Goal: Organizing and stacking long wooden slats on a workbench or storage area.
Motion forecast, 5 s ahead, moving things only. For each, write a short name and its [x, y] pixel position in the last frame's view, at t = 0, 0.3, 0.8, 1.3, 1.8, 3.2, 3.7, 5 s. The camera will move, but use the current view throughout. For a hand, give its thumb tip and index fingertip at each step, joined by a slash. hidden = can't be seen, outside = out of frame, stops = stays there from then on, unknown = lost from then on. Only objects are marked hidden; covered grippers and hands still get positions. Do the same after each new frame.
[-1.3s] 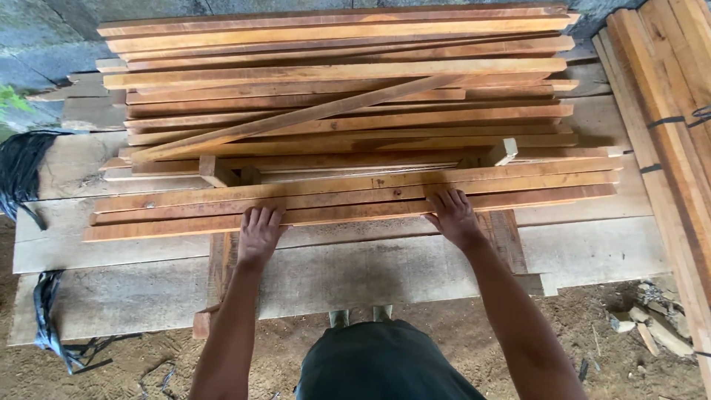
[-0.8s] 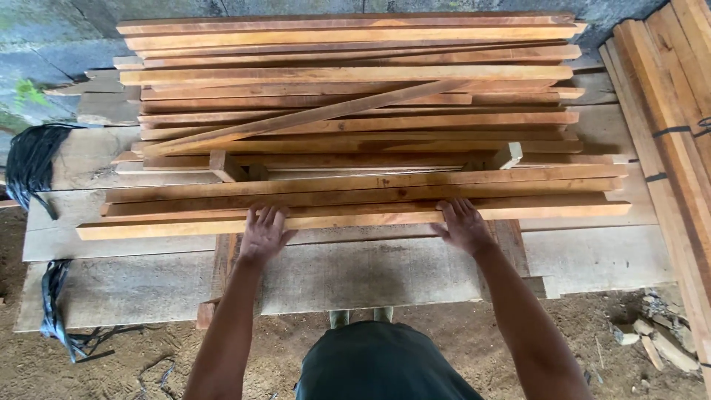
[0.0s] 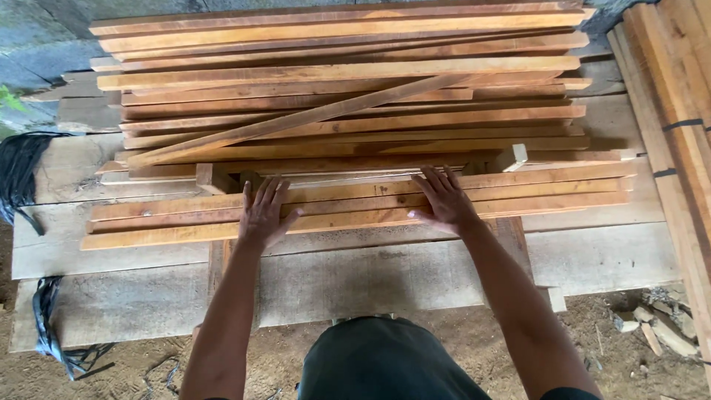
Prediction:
long light-orange wooden slat: [358, 219] [358, 222] [369, 218] [365, 219] [359, 226] [369, 213] [372, 213] [386, 217]
left hand: [300, 210]/[288, 182] [300, 211]/[288, 187] [340, 214]/[320, 187] [354, 234]/[345, 178] [379, 230]/[373, 183] [439, 224]/[447, 173] [435, 221]/[452, 169] [485, 225]/[491, 171]
right hand: [409, 216]/[413, 177] [414, 212]/[417, 179] [369, 205]/[383, 178] [366, 204]/[380, 180] [381, 213]/[380, 182] [521, 218]/[528, 177] [536, 213]/[544, 162] [523, 216]/[539, 167]

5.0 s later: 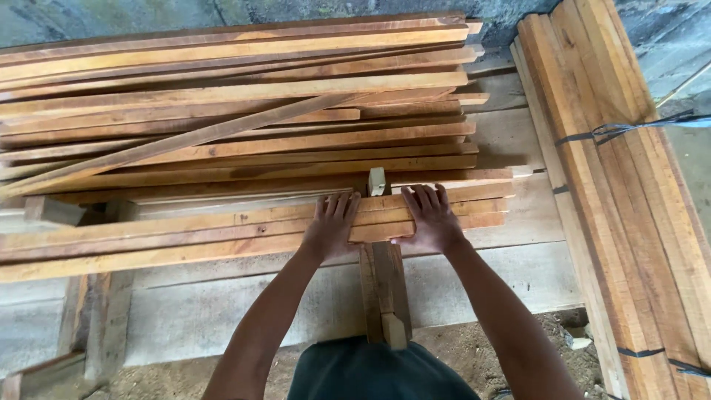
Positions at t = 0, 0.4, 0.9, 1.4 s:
left hand: [360, 249]/[359, 194] [357, 245]/[356, 192] [358, 245]/[356, 191] [275, 251]/[272, 198]
right hand: [395, 240]/[402, 189] [392, 239]/[398, 188] [376, 241]/[381, 191] [377, 239]/[381, 190]

